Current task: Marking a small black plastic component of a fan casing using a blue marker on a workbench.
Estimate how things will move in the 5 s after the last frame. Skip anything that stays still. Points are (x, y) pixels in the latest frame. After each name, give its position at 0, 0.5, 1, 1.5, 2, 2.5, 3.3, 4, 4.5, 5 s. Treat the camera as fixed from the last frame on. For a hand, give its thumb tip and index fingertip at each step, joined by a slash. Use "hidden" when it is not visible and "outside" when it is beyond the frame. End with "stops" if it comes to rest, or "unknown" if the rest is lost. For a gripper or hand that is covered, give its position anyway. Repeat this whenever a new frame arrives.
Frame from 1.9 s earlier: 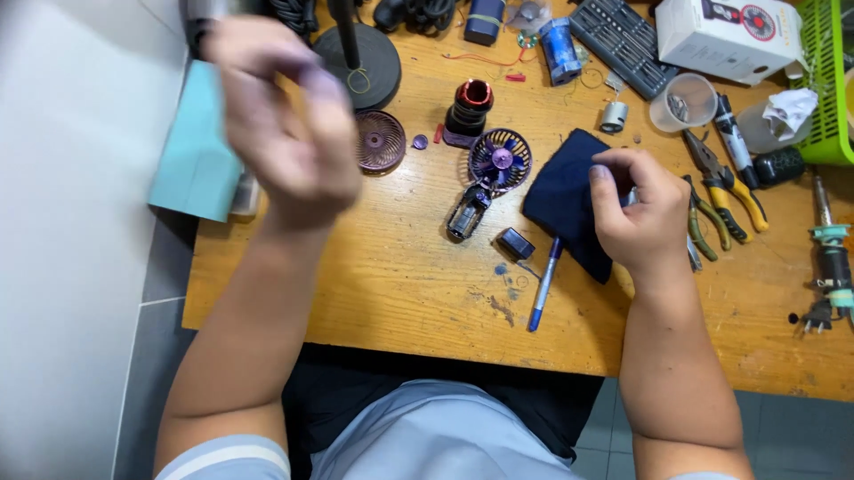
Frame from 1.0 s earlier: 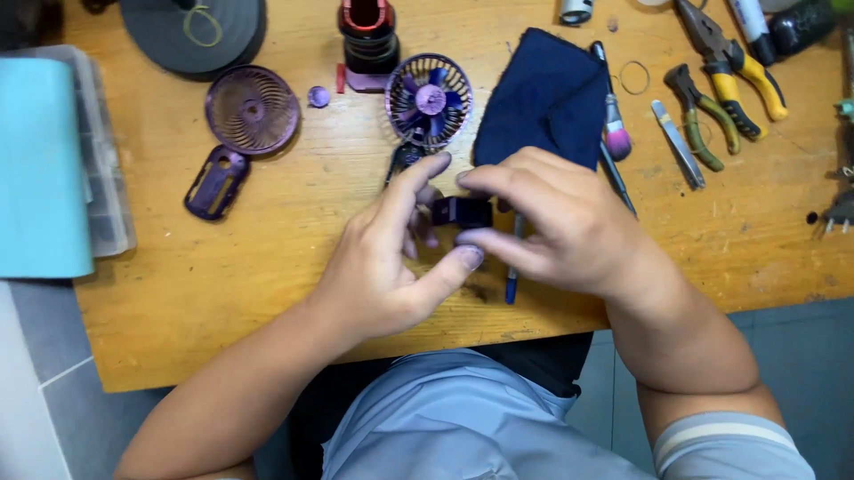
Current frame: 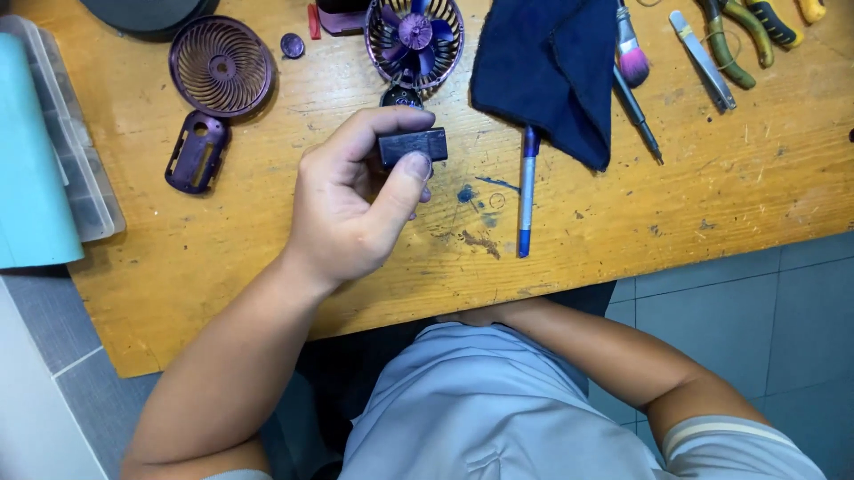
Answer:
small black plastic casing piece: (412, 145) (431, 164) (449, 151) (420, 149) (396, 83) (403, 101) (417, 126) (429, 205) (425, 193) (427, 204)
blue and silver marker: (527, 192) (527, 192) (527, 192) (482, 224) outside (488, 58) (503, 48) (542, 105) (573, 124) (586, 163)
dark purple marker cap: (530, 141) (530, 141) (530, 141) (518, 147) hidden hidden hidden (464, 167) (485, 185) (484, 222)
left hand: (421, 162)/(428, 125) (438, 178)/(445, 136) (427, 171)/(464, 129) (410, 180)/(429, 111) (420, 119)/(399, 38) (435, 133)/(406, 58) (446, 154)/(428, 78) (478, 178)/(476, 159) (483, 193)/(493, 214) (478, 221)/(484, 250)
right hand: (452, 395)/(439, 367) (439, 385)/(419, 355) (443, 388)/(417, 351) (500, 193)/(495, 191) (533, 23)/outside (489, 88)/(470, 56) (504, 64)/(476, 60) (534, 100)/(528, 97) (561, 142)/(552, 127) (575, 186)/(567, 156)

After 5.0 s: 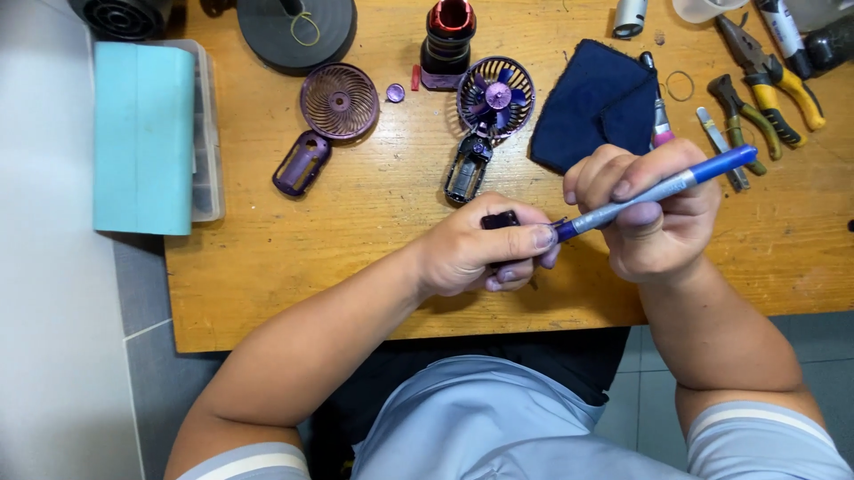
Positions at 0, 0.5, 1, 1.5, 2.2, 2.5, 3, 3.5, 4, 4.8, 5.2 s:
small black plastic casing piece: (499, 223) (492, 216) (475, 207) (504, 224) (525, 181) stops
blue and silver marker: (647, 196) (595, 156) (750, 109) (664, 110) (667, 183) (661, 202) (641, 210) (639, 208) (646, 205) stops
dark purple marker cap: (562, 232) (534, 195) (552, 221) (559, 146) stops
left hand: (548, 237)/(544, 265) (532, 199)/(544, 183) (533, 230)/(538, 241) (533, 210)/(526, 161) (514, 201)/(542, 152) (509, 198)/(533, 143) stops
right hand: (637, 212)/(627, 194) (575, 154)/(569, 161) (720, 125)/(691, 123) (639, 103)/(625, 108) (621, 189)/(617, 166) (598, 205)/(606, 185) (576, 214)/(581, 195) (578, 208)/(580, 191) (583, 203)/(589, 185) (582, 206)/(582, 187) (583, 204)/(580, 187)

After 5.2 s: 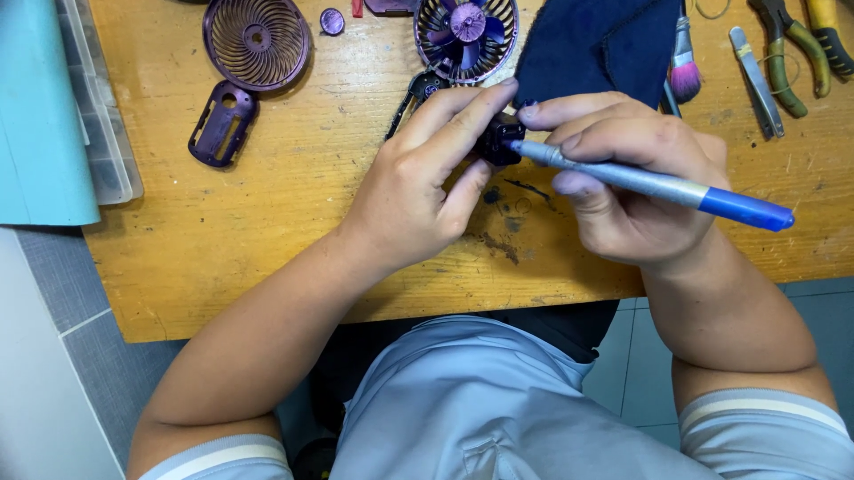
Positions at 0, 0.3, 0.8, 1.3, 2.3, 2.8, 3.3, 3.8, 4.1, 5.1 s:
blue and silver marker: (651, 184) (647, 190) (645, 192) (661, 184) (660, 181) (656, 177) (654, 184) (653, 194) (656, 196) (674, 180)
right hand: (569, 181)/(568, 154) (563, 185)/(563, 156) (562, 189)/(562, 162) (569, 185)/(570, 158) (575, 186)/(569, 161) (568, 179)/(568, 157) (572, 189)/(567, 165) (570, 194)/(569, 164) (569, 200)/(569, 167) (588, 180)/(585, 156)

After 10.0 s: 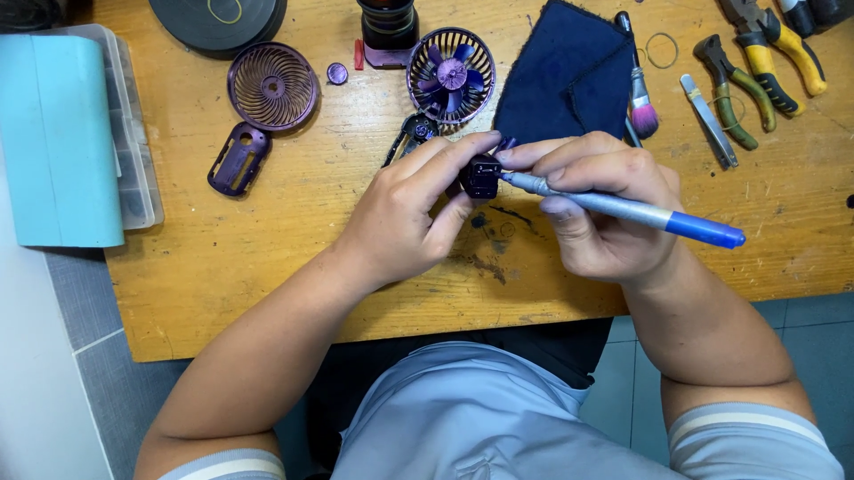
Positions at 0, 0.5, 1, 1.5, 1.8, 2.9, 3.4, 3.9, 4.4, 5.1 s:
blue and silver marker: (622, 208) (626, 209) (639, 192) (627, 201) (629, 197) (646, 185) (639, 190) (630, 200) (634, 197) (613, 223)
left hand: (461, 198)/(492, 137) (463, 198)/(493, 138) (484, 209)/(500, 140) (469, 205)/(494, 139) (475, 204)/(498, 135) (482, 189)/(492, 149) (479, 189)/(494, 148) (485, 195)/(493, 132) (480, 194)/(490, 134) (471, 194)/(486, 137)
right hand: (552, 200)/(557, 186) (553, 203)/(560, 189) (568, 189)/(572, 176) (556, 196)/(562, 183) (558, 192)/(563, 177) (581, 184)/(581, 166) (568, 189)/(573, 174) (559, 195)/(566, 178) (561, 193)/(567, 175) (550, 216)/(555, 197)

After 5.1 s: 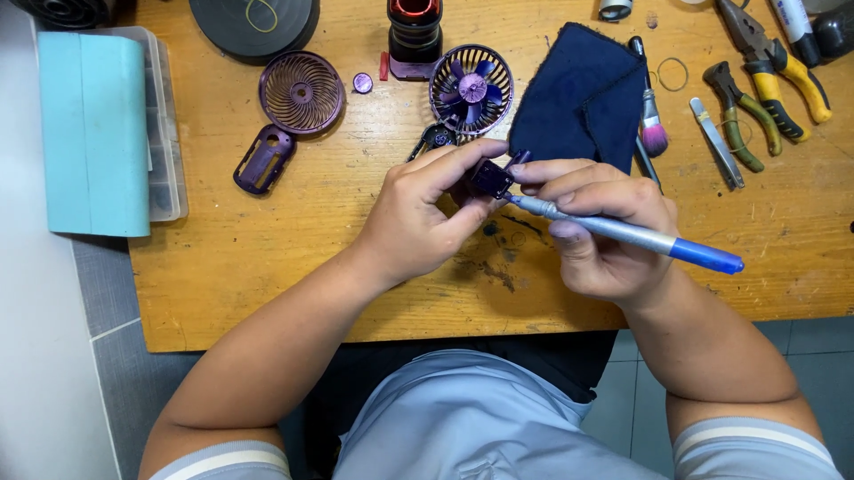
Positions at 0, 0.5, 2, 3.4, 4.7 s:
small black plastic casing piece: (488, 180) (488, 182) (491, 159) (502, 180) (499, 180)
blue and silver marker: (624, 232) (621, 232) (646, 215) stops
left hand: (486, 201)/(503, 147) (487, 201)/(502, 149) (484, 179)/(509, 161) (497, 198)/(512, 193) (495, 193)/(508, 190)
right hand: (564, 223)/(569, 205) (559, 223)/(566, 205) (586, 201)/(603, 180) (572, 203)/(580, 185) (573, 210)/(574, 193)

